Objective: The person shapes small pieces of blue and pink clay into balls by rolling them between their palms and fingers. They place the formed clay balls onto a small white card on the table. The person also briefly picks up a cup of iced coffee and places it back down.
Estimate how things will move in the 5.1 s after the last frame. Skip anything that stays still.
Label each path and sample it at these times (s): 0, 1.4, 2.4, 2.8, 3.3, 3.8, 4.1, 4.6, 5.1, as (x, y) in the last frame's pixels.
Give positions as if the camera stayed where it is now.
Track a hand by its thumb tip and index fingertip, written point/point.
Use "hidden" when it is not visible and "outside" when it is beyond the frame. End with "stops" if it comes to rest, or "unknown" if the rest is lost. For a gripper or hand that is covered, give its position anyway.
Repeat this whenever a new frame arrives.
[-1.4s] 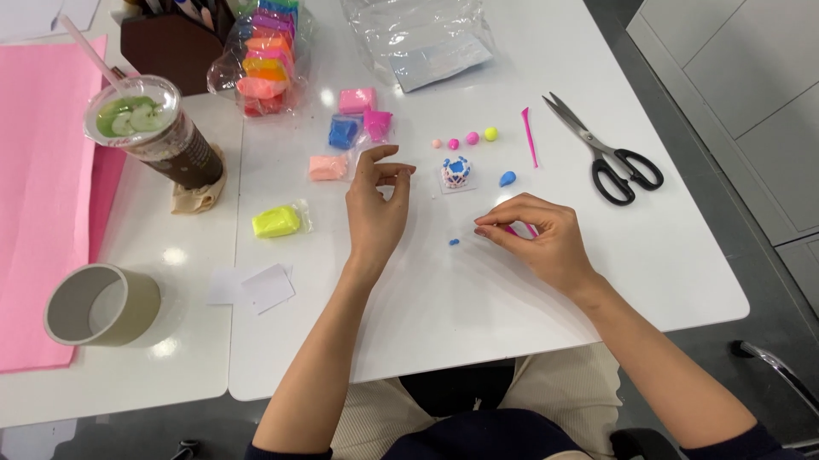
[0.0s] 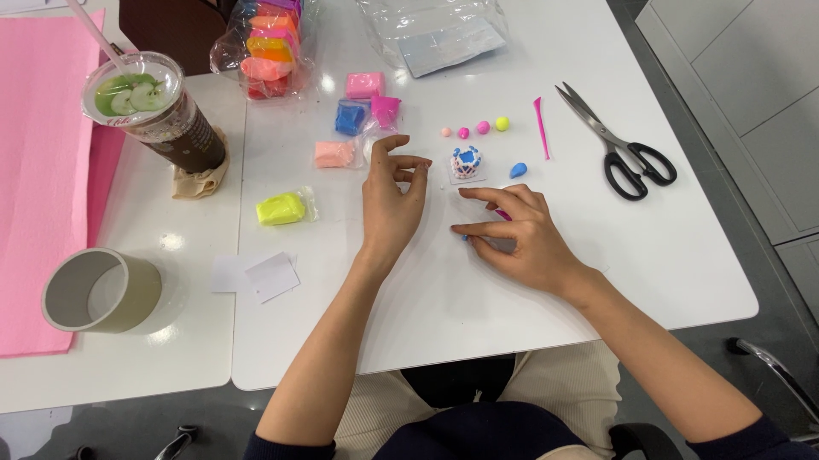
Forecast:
tiny blue clay piece: (465, 238) hidden hidden (464, 238) (464, 240) (480, 219) (494, 166) (482, 161) (476, 160)
left hand: (421, 170)/(406, 140) (423, 172)/(406, 141) (422, 172)/(407, 142) (423, 173)/(407, 142) (424, 173)/(407, 143) (436, 180)/(416, 144) (467, 199)/(433, 122) (470, 204)/(428, 127) (460, 182)/(442, 108)
right hand: (469, 237)/(458, 233) (493, 240)/(470, 241) (489, 241)/(468, 240) (474, 236)/(468, 231) (470, 238)/(473, 236) (487, 220)/(487, 215) (501, 169)/(501, 158) (488, 167)/(487, 160) (481, 165)/(482, 160)

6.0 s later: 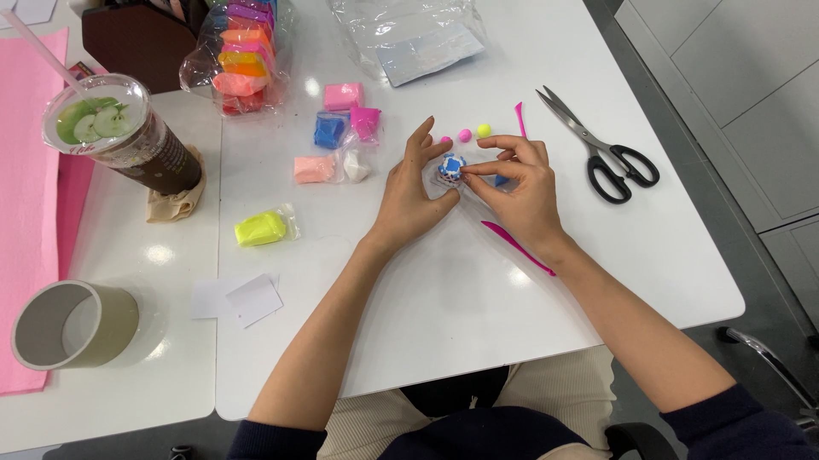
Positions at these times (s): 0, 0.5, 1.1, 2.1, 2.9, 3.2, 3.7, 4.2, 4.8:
left hand: (453, 195)/(433, 120) (459, 188)/(433, 118) (459, 179)/(433, 121) (439, 160)/(423, 119) (462, 174)/(427, 122) (456, 195)/(416, 126) (459, 216)/(418, 153) (459, 219)/(418, 159) (461, 238)/(416, 178)
right hand: (463, 177)/(464, 172) (462, 179)/(464, 173) (467, 174)/(471, 152) (472, 174)/(477, 148) (474, 181)/(479, 145) (491, 176)/(485, 141) (497, 182)/(486, 132) (499, 191)/(483, 132) (502, 205)/(491, 142)

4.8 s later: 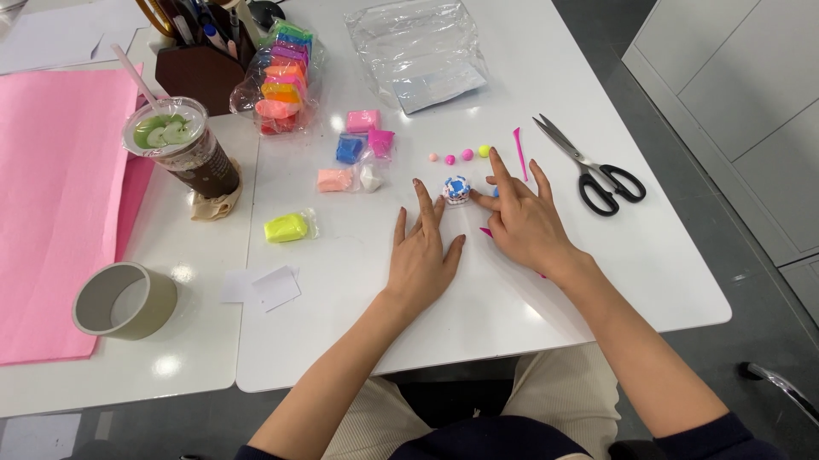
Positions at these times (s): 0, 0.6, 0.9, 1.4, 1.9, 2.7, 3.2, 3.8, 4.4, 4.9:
teardrop-shaped blue clay lump: (495, 193) (495, 193) (495, 193) (495, 193) (502, 191) (513, 183) (523, 162) (509, 169) (488, 236) (492, 232)
left hand: (460, 240)/(421, 186) (415, 217)/(414, 171) (424, 212)/(425, 177) (414, 165)/(414, 143) (430, 186)/(420, 163) (429, 195)/(428, 171) (434, 187)/(427, 162) (426, 173)/(416, 154) (501, 249)/(482, 207) (493, 233)/(480, 211)
right hand: (497, 213)/(486, 157) (532, 184)/(527, 138) (533, 179)/(521, 164) (506, 170)/(498, 167) (491, 200)/(491, 182) (511, 188)/(513, 177) (519, 172)/(526, 155) (507, 178)/(512, 158) (498, 240)/(497, 234) (499, 239)/(499, 232)

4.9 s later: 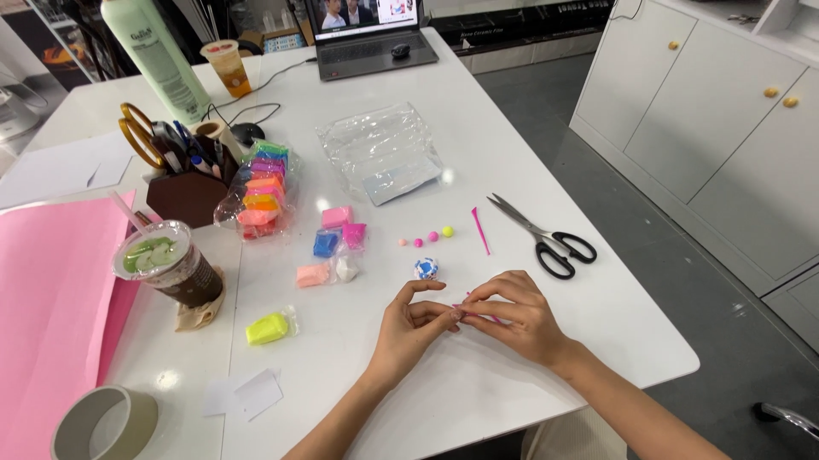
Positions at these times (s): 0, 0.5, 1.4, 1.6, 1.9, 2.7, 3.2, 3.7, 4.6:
left hand: (456, 312)/(444, 292) (460, 317)/(446, 290) (458, 315)/(437, 317) (457, 314)/(436, 316) (458, 315)/(437, 317) (457, 312)/(436, 316) (457, 313)/(437, 317) (463, 316)/(446, 312) (462, 318)/(444, 313)

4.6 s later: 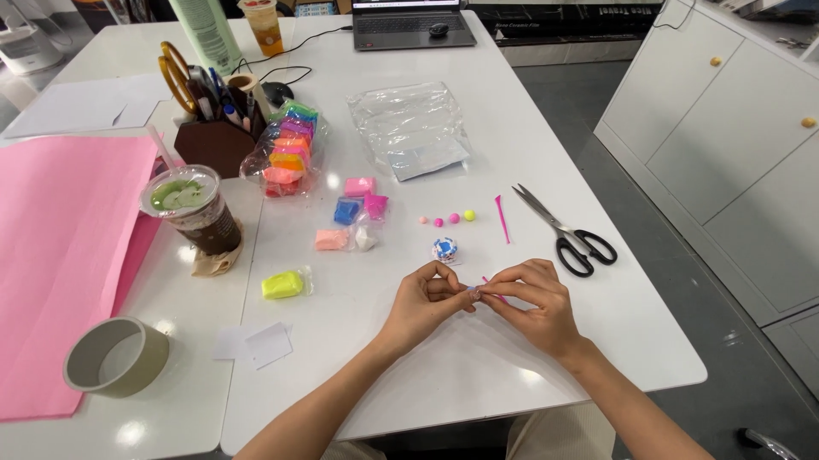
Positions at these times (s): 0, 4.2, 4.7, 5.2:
teardrop-shaped blue clay lump: (472, 291) (490, 267) (498, 252) (489, 232)
right hand: (482, 295)/(481, 291) (497, 265)/(499, 267) (503, 253)/(502, 250) (499, 234)/(497, 227)

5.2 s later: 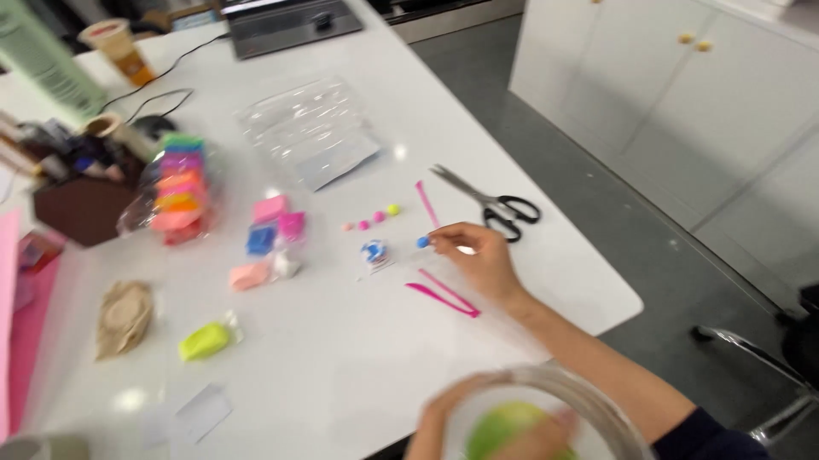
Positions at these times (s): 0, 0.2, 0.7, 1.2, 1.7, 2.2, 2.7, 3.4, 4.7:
teardrop-shaped blue clay lump: (422, 241) (428, 234) (431, 223) (427, 232) (404, 289) (389, 298) (410, 266) (405, 254) (405, 254)
iced coffee cup with straw: hidden (349, 360) (182, 242) (178, 252) (178, 260) stops
small pale pink clay ball: (348, 227) (348, 227) (348, 227) (348, 227) (348, 227) (348, 227) (348, 227) (348, 227) (402, 310)
right hand: (433, 242)/(429, 235) (441, 231)/(437, 229) (446, 218)/(436, 214) (441, 229)/(429, 226) (414, 279)/(402, 279) (404, 304)/(396, 289) (417, 273)/(412, 261) (416, 236)/(411, 223) (399, 317)/(390, 310)

